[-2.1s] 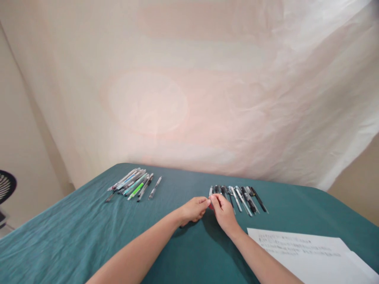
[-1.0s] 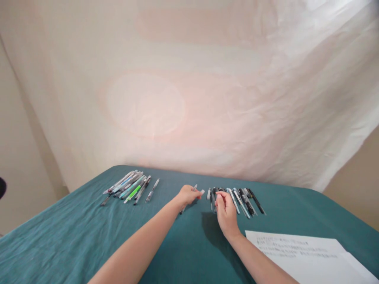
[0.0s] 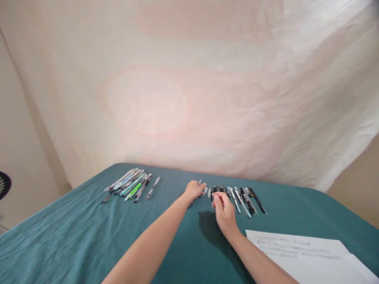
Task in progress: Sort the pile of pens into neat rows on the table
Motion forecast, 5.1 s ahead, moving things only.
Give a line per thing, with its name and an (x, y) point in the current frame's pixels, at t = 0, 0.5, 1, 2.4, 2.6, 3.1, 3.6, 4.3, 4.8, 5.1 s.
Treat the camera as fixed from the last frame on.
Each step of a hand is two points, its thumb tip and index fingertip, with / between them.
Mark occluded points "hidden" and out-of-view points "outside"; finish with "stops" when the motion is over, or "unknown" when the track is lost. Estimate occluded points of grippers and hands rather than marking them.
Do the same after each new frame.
left hand: (206, 185)/(204, 190) (197, 177)/(200, 176) (197, 177)/(200, 175) (194, 179)/(193, 181) (193, 179)/(193, 181) (192, 179)/(191, 182) stops
right hand: (217, 197)/(213, 197) (206, 202)/(203, 210) (213, 197)/(210, 205) (214, 197)/(209, 203) (211, 198)/(209, 202) stops

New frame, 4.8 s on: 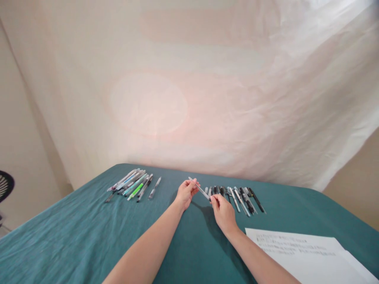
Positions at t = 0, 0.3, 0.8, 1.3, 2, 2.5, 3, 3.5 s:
clear pen barrel: (200, 189) (199, 187) (198, 187) (193, 185) (180, 180) (188, 189) (199, 196) (200, 196)
black ink refill: hidden hidden hidden (206, 196) (198, 194) (205, 196) (204, 202) (203, 203)
left hand: (195, 180)/(193, 184) (194, 180)/(192, 184) (193, 179)/(191, 183) (189, 177)/(188, 181) (174, 174)/(175, 177) (187, 178)/(186, 184) (202, 192)/(198, 187) (202, 194)/(200, 189)
right hand: (214, 198)/(211, 201) (213, 199)/(211, 200) (213, 201)/(210, 198) (212, 201)/(209, 202) (210, 204)/(207, 207) (213, 206)/(214, 211) (208, 210)/(209, 215) (210, 193)/(206, 192)

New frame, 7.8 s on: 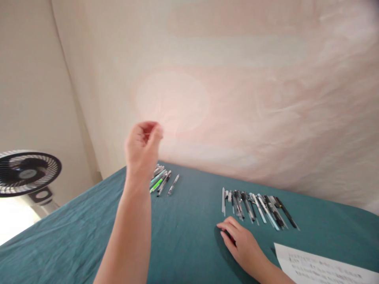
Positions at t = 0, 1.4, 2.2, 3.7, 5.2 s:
light blue pen barrel: (156, 180) hidden (235, 206) (232, 203) (231, 202)
light blue pen grip section: (163, 173) hidden (231, 184) (225, 188) (222, 185)
right hand: (225, 233)/(217, 229) (226, 232)/(218, 230) (240, 209)/(231, 213) (238, 211)/(235, 219) (238, 211)/(233, 217)

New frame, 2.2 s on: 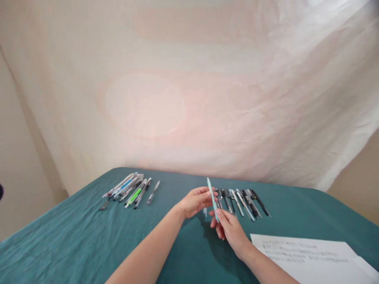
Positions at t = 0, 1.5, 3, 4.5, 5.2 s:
light blue pen grip section: (210, 185) (204, 191) (202, 187) (199, 181) (192, 174)
left hand: (211, 193)/(214, 190) (202, 183)/(201, 186) (209, 189)/(207, 191) (205, 186)/(201, 186) (195, 177)/(196, 177)

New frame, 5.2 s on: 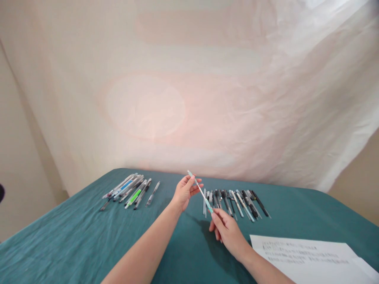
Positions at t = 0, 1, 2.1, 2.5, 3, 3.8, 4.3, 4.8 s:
light blue pen grip section: (191, 175) (196, 190) (200, 197) (200, 197) (200, 196) (200, 196) hidden hidden
left hand: (194, 178)/(195, 177) (199, 189)/(199, 189) (197, 204)/(201, 195) (200, 202)/(202, 196) (200, 198)/(198, 194) (200, 197)/(200, 195) stops

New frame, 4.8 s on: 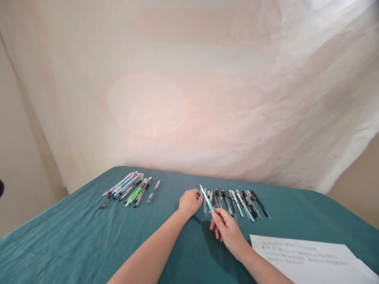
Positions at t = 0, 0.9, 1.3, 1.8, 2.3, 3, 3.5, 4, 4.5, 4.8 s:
light blue pen barrel: (211, 207) (211, 206) (211, 206) (210, 207) (211, 205) (198, 196) (197, 203) stops
white ink refill: (204, 194) (206, 192) (205, 192) (191, 193) (199, 200) stops
left hand: (201, 197)/(201, 196) (208, 194)/(209, 197) (206, 191)/(209, 195) (193, 183)/(195, 188) (200, 194)/(200, 190) (202, 189)/(202, 195) (199, 197)/(200, 194) (172, 187)/(172, 184) unknown

